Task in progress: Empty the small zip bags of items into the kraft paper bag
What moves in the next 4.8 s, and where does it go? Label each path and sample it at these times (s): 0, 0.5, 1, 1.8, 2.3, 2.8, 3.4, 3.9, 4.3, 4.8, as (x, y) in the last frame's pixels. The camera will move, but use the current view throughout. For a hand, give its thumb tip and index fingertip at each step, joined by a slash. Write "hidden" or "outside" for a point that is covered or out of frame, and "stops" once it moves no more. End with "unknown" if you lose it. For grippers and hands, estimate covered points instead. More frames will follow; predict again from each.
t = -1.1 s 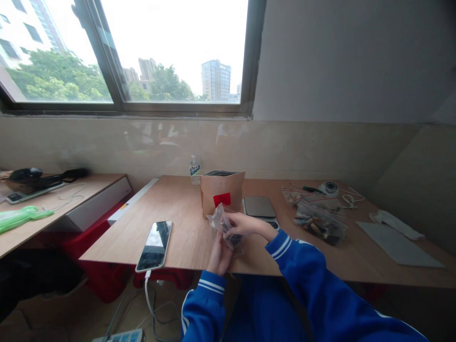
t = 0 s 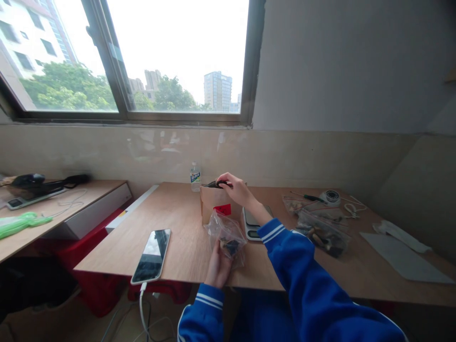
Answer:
dark dried herb pieces: (232, 247) (233, 246) (233, 240) (237, 228) (236, 211) (230, 179) (233, 168) (229, 172) (228, 174) hidden
right hand: (219, 184)/(218, 184) (229, 215)/(221, 219) (232, 237)/(224, 234) (232, 234)/(228, 229) (240, 210)/(239, 208) (224, 178)/(224, 177) (227, 168)/(227, 162) (222, 172)/(220, 170) (222, 172)/(223, 168) (219, 180)/(217, 171)

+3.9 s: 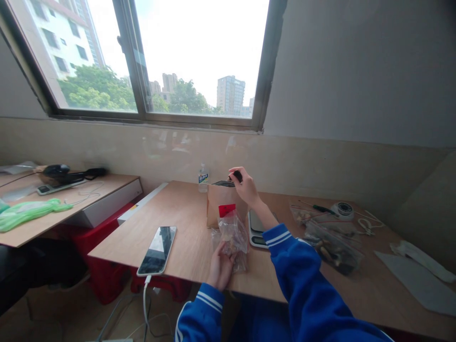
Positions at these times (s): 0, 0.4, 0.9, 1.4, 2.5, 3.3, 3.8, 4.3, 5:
clear zip bag: (231, 241) (232, 240) (232, 241) (229, 239) (231, 241) (232, 231) (247, 249) (272, 261) (280, 264)
small tan herb piece: hidden hidden hidden hidden (244, 235) (235, 187) hidden hidden hidden
left hand: (227, 242)/(228, 236) (227, 242)/(228, 235) (227, 242)/(228, 235) (221, 240)/(225, 235) (222, 239)/(224, 230) (223, 239)/(224, 231) (237, 251)/(238, 246) (256, 246)/(257, 240) (259, 260)/(257, 258)
right hand: (231, 175)/(229, 173) (231, 175)/(232, 171) (227, 182)/(226, 173) (239, 224)/(238, 228) (241, 229)/(239, 226) (232, 185)/(229, 186) (257, 244)/(257, 240) (283, 249)/(275, 252) (304, 252)/(290, 250)

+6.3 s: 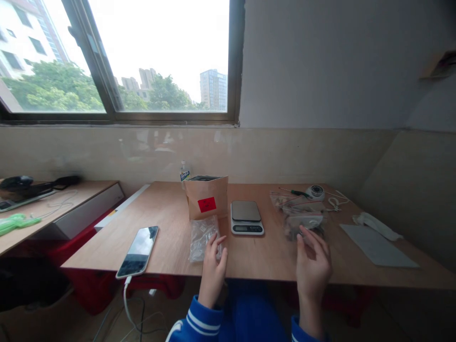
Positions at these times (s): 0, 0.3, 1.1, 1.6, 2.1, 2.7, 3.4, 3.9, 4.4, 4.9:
clear zip bag: (302, 229) (244, 252) (230, 222) (237, 237) (240, 242) (206, 224) (206, 230) (209, 226) stops
tan and brown dried slices: hidden hidden hidden hidden (241, 242) (208, 226) (210, 229) (212, 223) (213, 179) (202, 174)
left hand: (225, 247)/(226, 238) (229, 248)/(225, 234) (234, 246)/(238, 237) (225, 238)/(225, 246) (229, 240)/(236, 237) (205, 225)/(210, 222) (203, 225)/(209, 219) (204, 226)/(209, 219) stops
right hand: (298, 236)/(299, 228) (268, 239)/(269, 234) (241, 238)/(238, 237) (260, 235)/(261, 240) (261, 236)/(262, 235) (247, 233)/(240, 225) (207, 241)/(204, 231) (210, 229)/(205, 226) (207, 184)/(206, 176) (199, 174)/(196, 167)

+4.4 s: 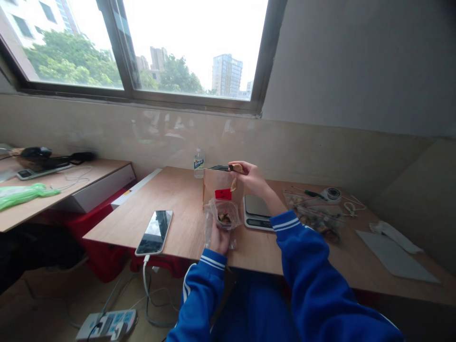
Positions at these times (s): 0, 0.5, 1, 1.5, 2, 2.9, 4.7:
tan and brown dried slices: (237, 169) (224, 163) hidden hidden hidden hidden hidden
brown dried herb pieces: (224, 219) (224, 218) (224, 219) (224, 222) (225, 221) (226, 170) hidden
right hand: (230, 174)/(228, 166) (221, 163)/(219, 155) (222, 173)/(217, 164) (224, 226)/(216, 221) (226, 229)/(219, 225) (224, 173)/(221, 164) unknown

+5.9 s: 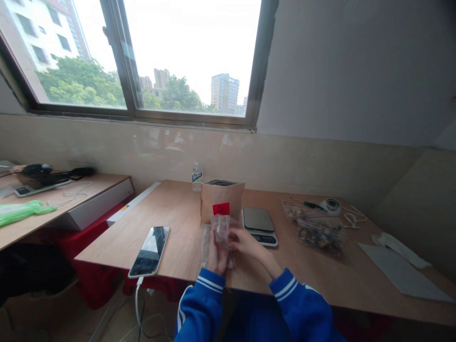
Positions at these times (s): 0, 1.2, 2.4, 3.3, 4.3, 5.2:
clear zip bag: (222, 233) (244, 239) (222, 242) (223, 244) stops
clear zip bag: hidden (321, 236) (321, 236) (321, 249) (276, 256) (264, 246)
left hand: (215, 231)/(219, 222) (233, 230)/(238, 226) (213, 227)/(207, 228) (228, 244)/(228, 232) (261, 261)/(258, 261) (265, 260)/(264, 265)

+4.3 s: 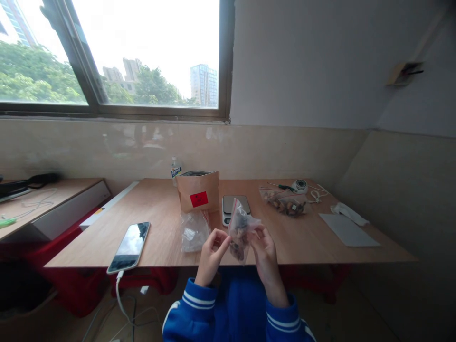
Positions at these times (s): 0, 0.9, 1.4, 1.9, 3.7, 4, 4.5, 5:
clear zip bag: (242, 231) (233, 224) (227, 227) (231, 243) (193, 219) (194, 219) (192, 222) (196, 220)
left hand: (230, 237)/(230, 239) (234, 236)/(234, 241) (234, 236)/(235, 244) (221, 235)/(218, 249) (189, 222)/(195, 217) (188, 223)/(194, 215) stops
right hand: (249, 233)/(250, 228) (238, 238)/(241, 230) (238, 240)/(233, 239) (251, 234)/(251, 241) (200, 207)/(192, 208) (198, 213)/(195, 218) (190, 226)/(187, 221) (189, 207)/(188, 208)

